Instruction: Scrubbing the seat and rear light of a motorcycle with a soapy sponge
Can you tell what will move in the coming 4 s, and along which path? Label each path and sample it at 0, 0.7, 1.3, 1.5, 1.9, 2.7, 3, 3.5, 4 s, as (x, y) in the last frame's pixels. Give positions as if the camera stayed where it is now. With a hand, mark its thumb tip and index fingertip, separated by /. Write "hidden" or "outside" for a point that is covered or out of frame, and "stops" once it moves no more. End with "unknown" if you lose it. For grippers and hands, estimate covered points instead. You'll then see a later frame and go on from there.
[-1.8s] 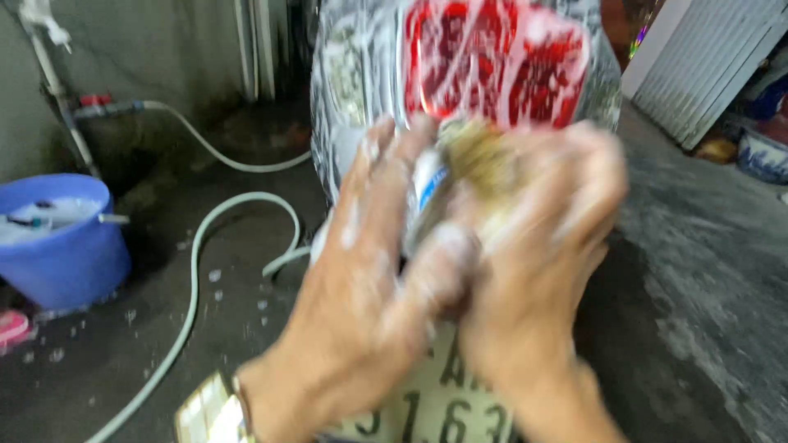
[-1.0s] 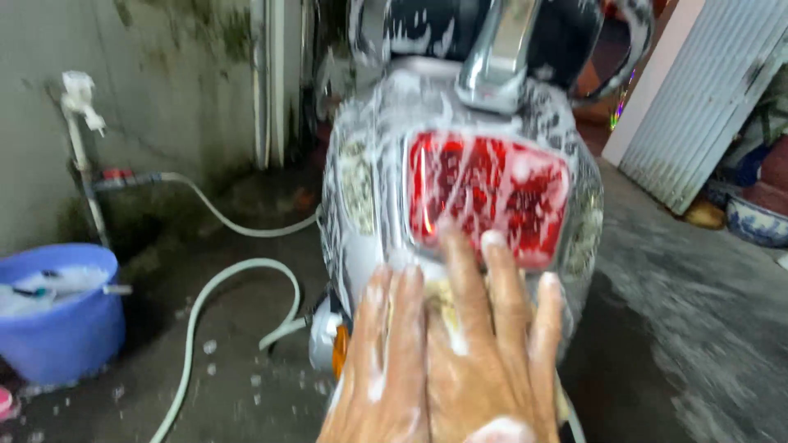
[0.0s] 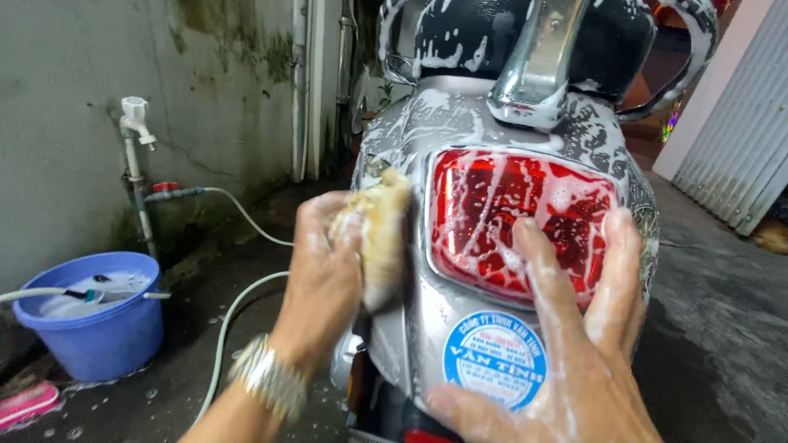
yellow soapy sponge: (379, 236) (386, 244) outside outside outside outside outside outside outside
left hand: (350, 214)/(344, 200) (387, 213)/(372, 203) (405, 440)/(368, 412) outside outside outside outside outside outside
right hand: (432, 409)/(512, 234) (429, 371)/(524, 228) (463, 378)/(535, 256) (495, 434)/(562, 341) outside outside outside outside outside

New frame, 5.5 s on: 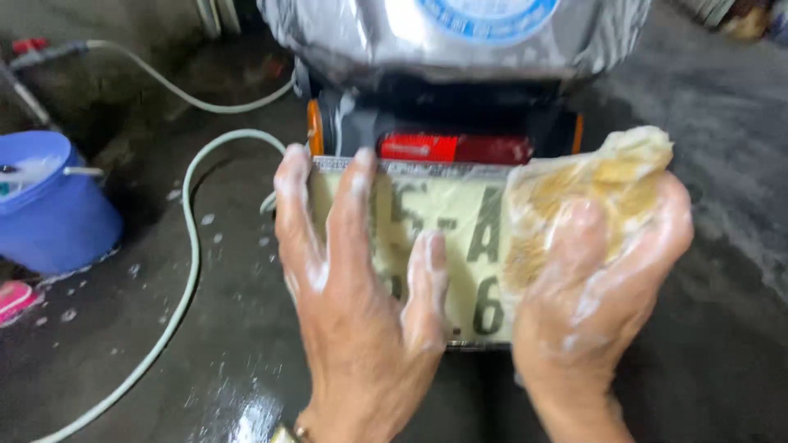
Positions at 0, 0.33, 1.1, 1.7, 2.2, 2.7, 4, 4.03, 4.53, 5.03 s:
yellow soapy sponge: (579, 209) (518, 267) (431, 254) (414, 273) (493, 216) (585, 196) outside outside outside outside
left hand: (427, 251)/(363, 176) (434, 250)/(362, 170) (338, 213)/(324, 170) (309, 204)/(328, 175) (350, 224)/(333, 168) (327, 216)/(320, 159) outside outside outside outside
right hand: (582, 230)/(651, 200) (516, 251)/(587, 216) (409, 282)/(413, 246) (361, 321)/(353, 257) (473, 235)/(536, 194) (594, 183)/(654, 156) outside outside outside outside

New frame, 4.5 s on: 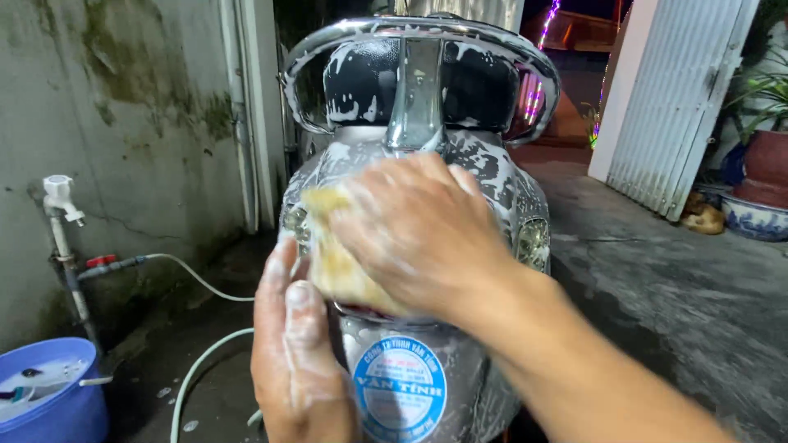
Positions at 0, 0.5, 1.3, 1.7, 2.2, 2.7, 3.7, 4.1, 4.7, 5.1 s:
yellow soapy sponge: (351, 252) (444, 226) hidden hidden (479, 198) (474, 212) (500, 253) (556, 285) (517, 279) (465, 230)
left hand: (309, 298)/(292, 245) (368, 230)/(371, 190) (473, 172)/(481, 162) (440, 227)/(444, 174) (458, 255)/(461, 189) (461, 278)/(450, 177) (464, 240)/(433, 183) (480, 259)/(442, 196) (464, 243)/(441, 195) (417, 202)/(376, 147)
right hand: (336, 225)/(344, 198) (441, 202)/(448, 172) (440, 263)/(429, 195) (431, 231)/(425, 188) (394, 290)/(391, 215) (382, 285)/(377, 197) (521, 213)/(503, 191) (560, 255)/(551, 239) (538, 247)/(533, 214) (467, 186)/(442, 207)

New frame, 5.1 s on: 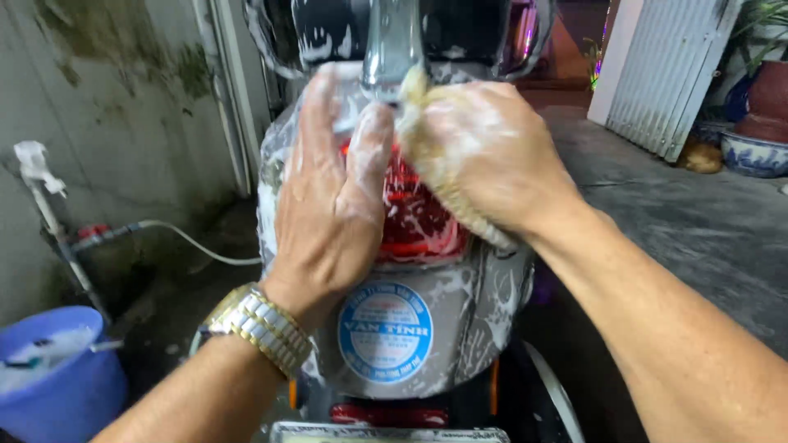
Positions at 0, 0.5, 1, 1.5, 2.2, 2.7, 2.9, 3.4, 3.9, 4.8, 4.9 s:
yellow soapy sponge: (437, 160) (458, 163) (307, 169) (339, 121) (261, 215) (283, 260) (290, 255) (270, 236) (273, 224) (278, 170) (288, 166)
left hand: (373, 120)/(333, 68) (542, 181)/(475, 24) (323, 146)/(338, 161) (365, 106)/(371, 137) (273, 212)/(263, 202) (299, 276)/(274, 225) (304, 273)/(275, 227) (282, 254)/(291, 220) (275, 235)/(294, 209) (274, 176)/(291, 192) (282, 192)/(290, 146)
right hand: (436, 109)/(413, 137) (437, 66)/(432, 19) (398, 150)/(392, 125) (424, 123)/(425, 85) (430, 129)/(435, 103) (489, 165)/(496, 146) (392, 168)/(396, 150) (393, 172)/(404, 122) (393, 169)/(405, 120) (416, 141)/(409, 120) (414, 140)/(407, 115)

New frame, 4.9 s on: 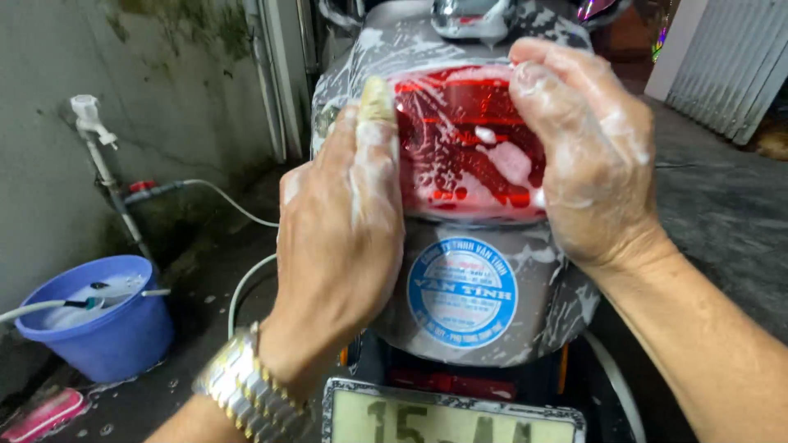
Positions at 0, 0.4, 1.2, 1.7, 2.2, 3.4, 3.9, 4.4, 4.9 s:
yellow soapy sponge: (373, 108) (368, 85) (347, 180) (349, 187) (348, 186) (351, 233) (425, 295) (460, 318) (509, 361)
left hand: (373, 133)/(369, 90) (368, 103)/(378, 48) (348, 203)/(331, 161) (348, 210)/(348, 175) (348, 202)/(345, 178) (373, 265)/(321, 217) (517, 358)/(480, 261) (569, 400)/(579, 325) (498, 339)/(544, 300)
right hand: (525, 77)/(508, 53) (523, 87)/(507, 60) (521, 80)/(511, 61) (519, 89)/(510, 74) (519, 94)/(511, 75) (513, 98)/(509, 68) (506, 140)/(529, 69) (577, 243)/(567, 162) (507, 347)/(542, 291)

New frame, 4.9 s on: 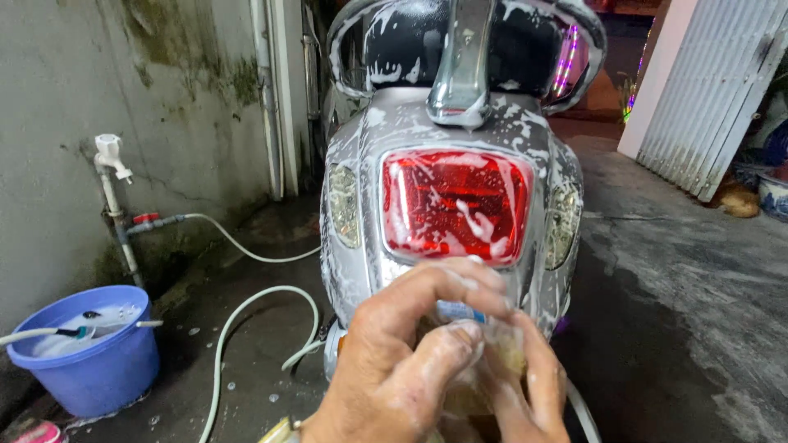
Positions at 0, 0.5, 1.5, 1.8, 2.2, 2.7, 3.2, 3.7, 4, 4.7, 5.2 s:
yellow soapy sponge: (480, 369) (539, 304) (580, 253) (545, 268) (564, 272) (564, 249) (572, 236) (549, 231) (529, 251) (476, 188) (504, 171)
left hand: (467, 338)/(497, 314) (487, 280)/(472, 187) (487, 281)/(471, 191) (488, 276)/(466, 194) (480, 270)/(466, 195) (480, 265)/(468, 192) (476, 261)/(469, 195) (470, 257)/(466, 196) (464, 255)/(463, 197) (420, 240)/(396, 185) (415, 240)/(396, 191)
right hand: (481, 365)/(511, 320) (544, 323)/(585, 249) (575, 245)/(592, 225) (531, 293)/(575, 252) (556, 265)/(569, 244) (560, 249)/(569, 225) (565, 231)/(568, 239) (549, 230)/(539, 213) (528, 256)/(542, 206) (471, 196)/(473, 151) (509, 177)/(495, 143)

